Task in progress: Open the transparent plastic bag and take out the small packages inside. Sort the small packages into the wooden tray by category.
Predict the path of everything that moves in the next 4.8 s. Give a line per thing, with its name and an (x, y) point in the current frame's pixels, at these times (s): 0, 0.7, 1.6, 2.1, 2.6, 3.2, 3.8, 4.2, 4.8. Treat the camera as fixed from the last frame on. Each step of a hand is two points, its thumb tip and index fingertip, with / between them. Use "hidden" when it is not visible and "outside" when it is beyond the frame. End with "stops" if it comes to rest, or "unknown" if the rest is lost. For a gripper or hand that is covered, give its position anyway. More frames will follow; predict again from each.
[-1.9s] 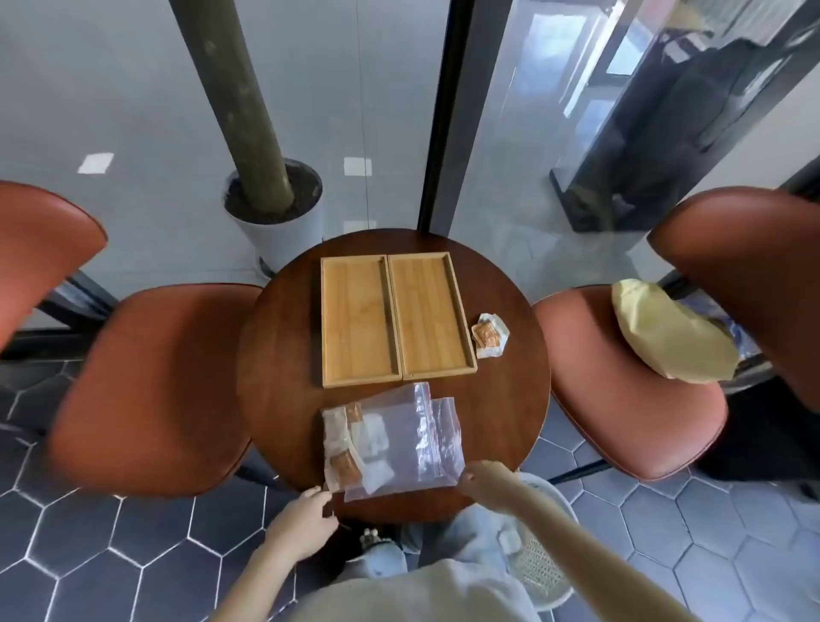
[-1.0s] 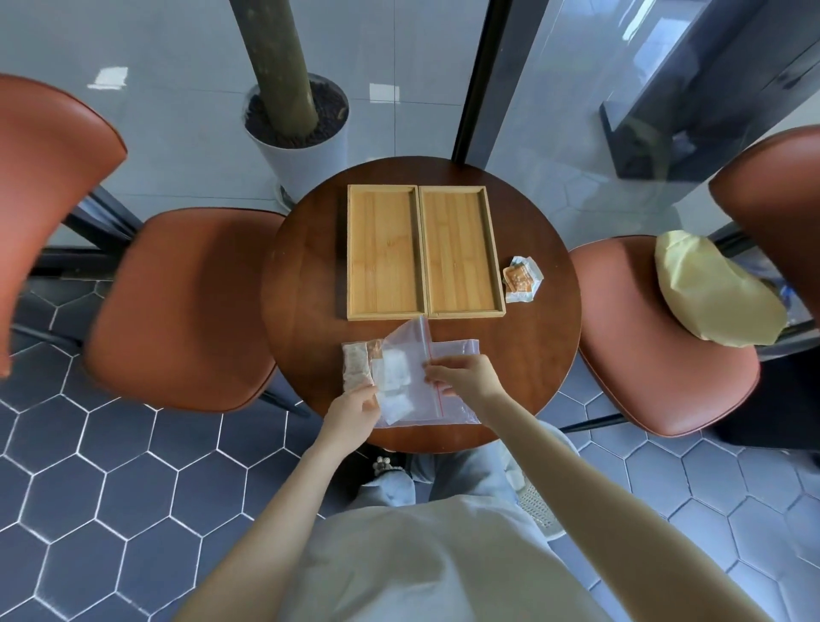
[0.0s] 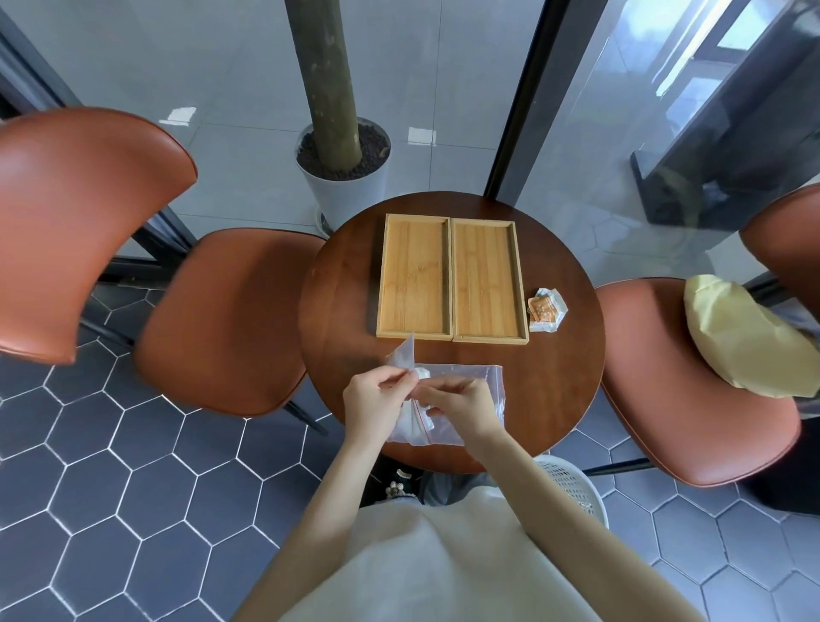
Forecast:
clear zip bag: (407, 395) (404, 393) (401, 401) (403, 397) (454, 368) (442, 335) (438, 293) (437, 270) (441, 267)
bunch of orange and white packets: (413, 417) hidden (403, 397) (405, 394) (434, 371) (467, 379) (448, 316) (421, 266) (415, 271)
left hand: (414, 372)/(412, 371) (410, 383)/(412, 393) (355, 369)/(356, 375) (362, 367)/(363, 363) (428, 325)/(429, 317) (369, 306)/(378, 304) (375, 385)/(370, 351) stops
right hand: (413, 389)/(410, 388) (418, 387)/(410, 394) (439, 378)/(430, 375) (451, 372)/(440, 367) (441, 351)/(426, 358) (477, 357)/(461, 357) (472, 314)/(467, 307) (459, 270)/(453, 262) (472, 256)/(460, 246)

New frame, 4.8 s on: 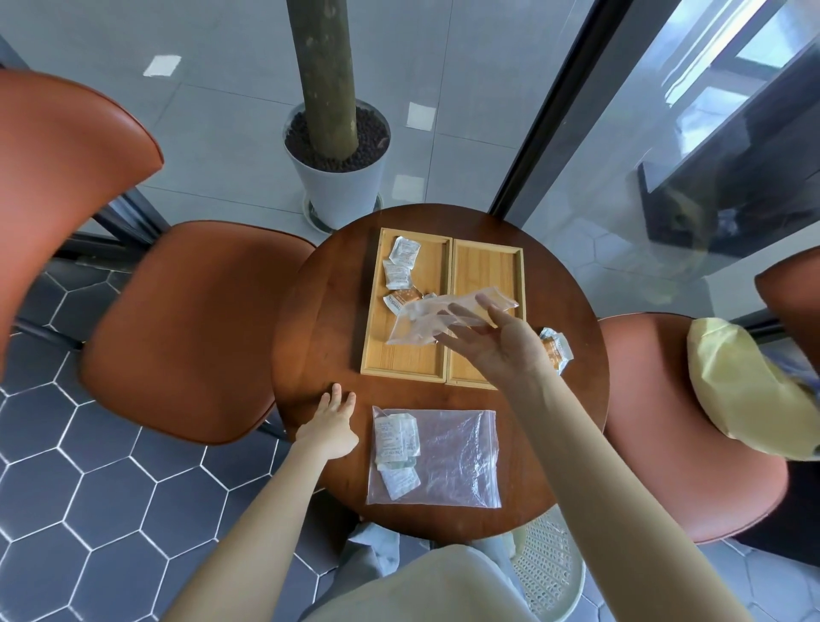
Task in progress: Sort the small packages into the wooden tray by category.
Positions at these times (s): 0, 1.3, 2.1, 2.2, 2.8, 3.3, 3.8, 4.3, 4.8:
clear zip bag: (442, 318) (404, 458) (357, 437) (353, 434) (356, 436) (358, 440) (351, 441) stops
clear zip bag: (433, 458) (433, 458) (433, 458) (433, 458) (433, 458) (441, 455) (463, 435) (473, 452) (455, 461)
bunch of green and white packets: (397, 451) (397, 451) (397, 451) (397, 451) (397, 451) (405, 448) (459, 442) (464, 457) (462, 469)
left hand: (351, 429)/(352, 389) (362, 425)/(363, 427) (365, 444)/(356, 406) (377, 450)/(361, 412) (379, 460)/(356, 418) (384, 469)/(369, 426) (394, 474)/(386, 428) (404, 474)/(399, 438) (469, 447)/(461, 452)
right hand: (480, 310)/(466, 297) (490, 406)/(474, 419) (404, 465)/(407, 459) (398, 470)/(405, 458) (481, 475)/(505, 467) (483, 466)/(493, 468) (477, 443)/(479, 444) (499, 450)/(488, 460) (463, 454)/(458, 460)

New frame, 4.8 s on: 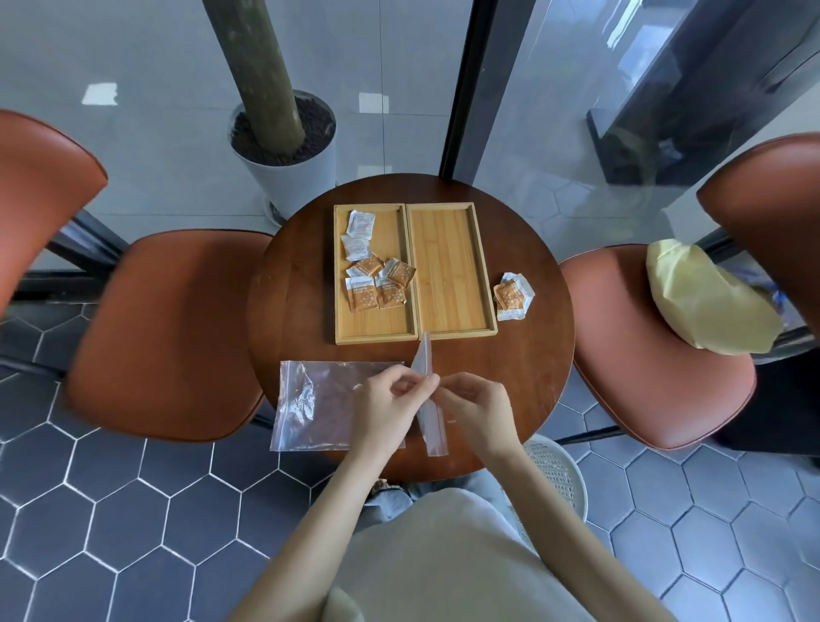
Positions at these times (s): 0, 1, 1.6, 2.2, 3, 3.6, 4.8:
clear zip bag: (428, 398) (430, 406) (436, 404) (446, 407) (504, 398) (487, 337) (478, 245)
bunch of green and white packets: (433, 401) (432, 419) (422, 392) (432, 397) (477, 394) (489, 391) (476, 265)
left hand: (435, 378)/(429, 385) (418, 404)/(430, 417) (397, 382)/(395, 382) (406, 386)/(408, 367) (481, 362)/(492, 352) (417, 318)/(413, 310) (410, 370)/(398, 347)
right hand: (429, 385)/(425, 390) (442, 399)/(438, 405) (490, 377)/(477, 367) (500, 378)/(484, 368) (484, 387)/(481, 389) (516, 371)/(501, 371) (497, 237)/(489, 235)

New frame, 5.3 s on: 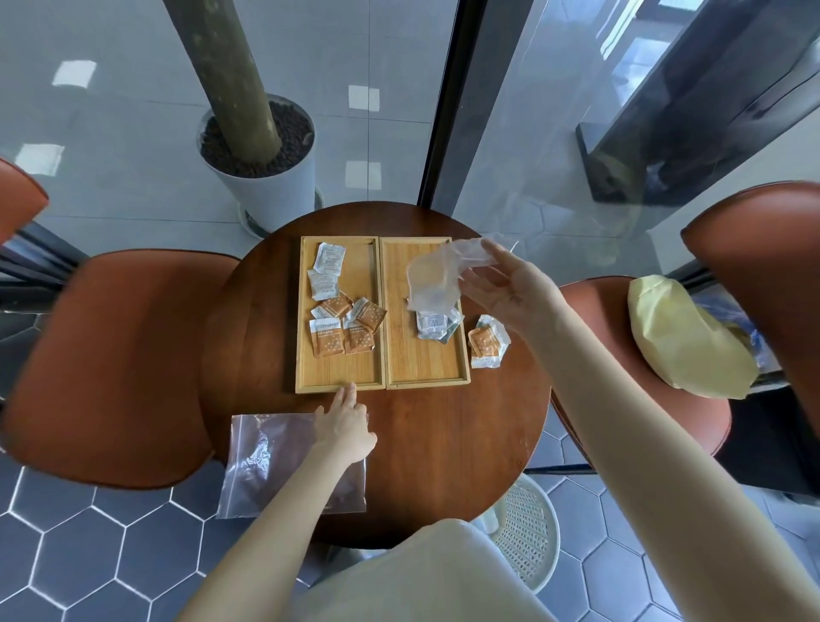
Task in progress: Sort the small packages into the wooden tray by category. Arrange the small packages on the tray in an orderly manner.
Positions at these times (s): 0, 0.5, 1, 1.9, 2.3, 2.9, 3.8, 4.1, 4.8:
clear zip bag: (446, 273) (430, 327) (393, 437) (297, 463) (294, 452) (298, 456) stops
small orange packet: (484, 341) (484, 341) (484, 341) (484, 341) (484, 341) (484, 341) (484, 341) (489, 343) (410, 336)
small orange packet: hidden hidden hidden hidden hidden hidden (496, 345) (497, 348) (447, 327)
left hand: (371, 427)/(363, 410) (349, 352)/(362, 362) (346, 422)/(350, 415) (241, 441)/(231, 448) (289, 503)/(287, 460) (314, 453)/(305, 439) (491, 343)/(485, 311) (488, 346)/(488, 323) (419, 344)/(414, 338)
right hand: (478, 246)/(470, 250) (488, 314)/(481, 314) (460, 382)/(449, 392) (351, 491)/(351, 492) (353, 515)/(348, 469) (375, 460)/(370, 457) (502, 357)/(506, 360) (498, 360)/(497, 366) (466, 333)/(459, 324)

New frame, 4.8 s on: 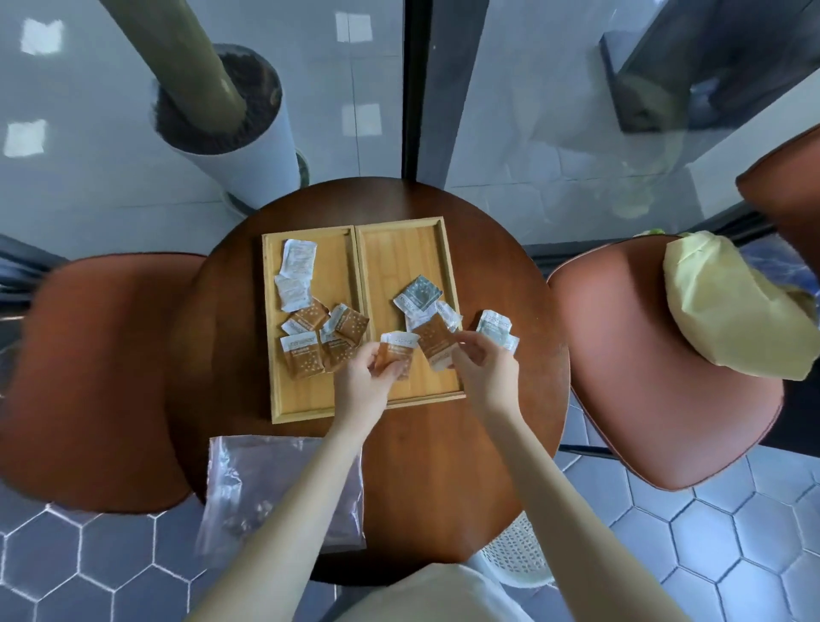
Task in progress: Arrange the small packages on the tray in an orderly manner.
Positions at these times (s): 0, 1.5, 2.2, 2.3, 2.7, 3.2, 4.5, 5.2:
bunch of green and white packets: (425, 305) (425, 305) (425, 305) (425, 305) (425, 305) (425, 305) (425, 305) (408, 289)
small orange packet: (395, 353) (296, 379) stops
small orange packet: (437, 341) (338, 384) stops
small green packet: (495, 327) (495, 327) (495, 327) (495, 327) (495, 327) (494, 339) (398, 371) (389, 378)
small green packet: (502, 340) (502, 340) (502, 340) (502, 340) (502, 340) (503, 351) (424, 372) (424, 377)
left hand: (404, 365)/(398, 358) (342, 390)/(324, 358) (369, 356)/(370, 344) (393, 348)/(395, 338) (481, 342)/(493, 305) (482, 334)/(497, 315) (390, 349)/(400, 328) (411, 320)/(405, 286)
right hand: (459, 350)/(451, 337) (317, 344)/(329, 299) (412, 343)/(410, 337) (447, 343)/(450, 345) (510, 368)/(516, 347) (504, 359)/(508, 338) (442, 383)/(438, 364) (427, 368)/(423, 330)

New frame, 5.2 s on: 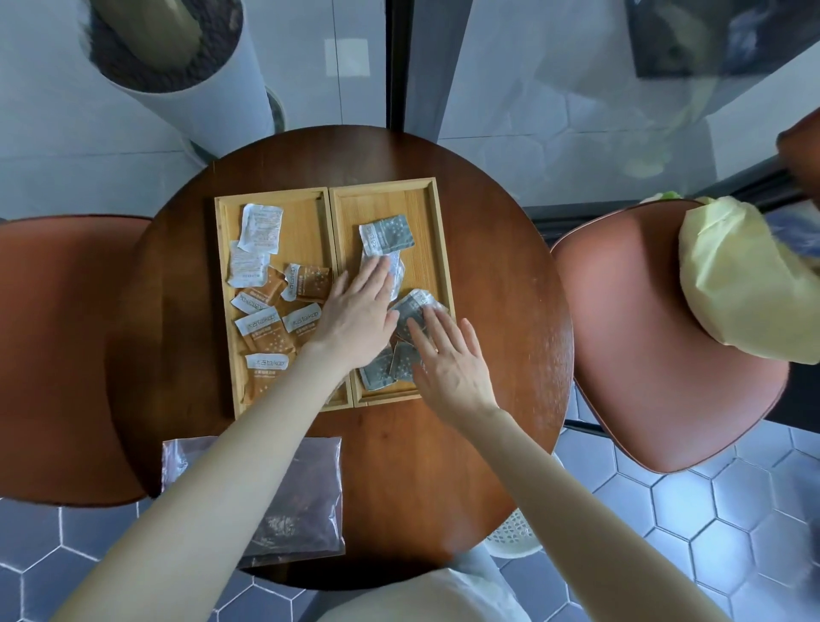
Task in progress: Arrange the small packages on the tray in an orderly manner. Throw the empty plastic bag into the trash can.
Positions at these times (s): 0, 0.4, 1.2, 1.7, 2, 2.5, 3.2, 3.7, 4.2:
clear zip bag: (254, 500) (254, 500) (254, 500) (267, 494) (258, 507) (226, 578) (311, 572) (367, 592) outside
clear zip bag: (254, 498) (254, 498) (262, 495) (275, 480) (266, 491) (242, 545) (319, 545) (371, 572) outside
left hand: (398, 303)/(391, 262) (391, 325)/(401, 281) (225, 497)/(210, 467) (180, 523)/(166, 511) (186, 540)/(190, 558) (160, 592)/(169, 557) (223, 548)/(252, 511) (299, 602)/(298, 508) outside
right hand: (416, 358)/(412, 314) (421, 370)/(416, 338) (319, 484)/(312, 462) (331, 545)/(327, 481) (312, 523)/(304, 468) (278, 523)/(309, 414) (354, 549)/(351, 558) (441, 562)/(463, 503) outside

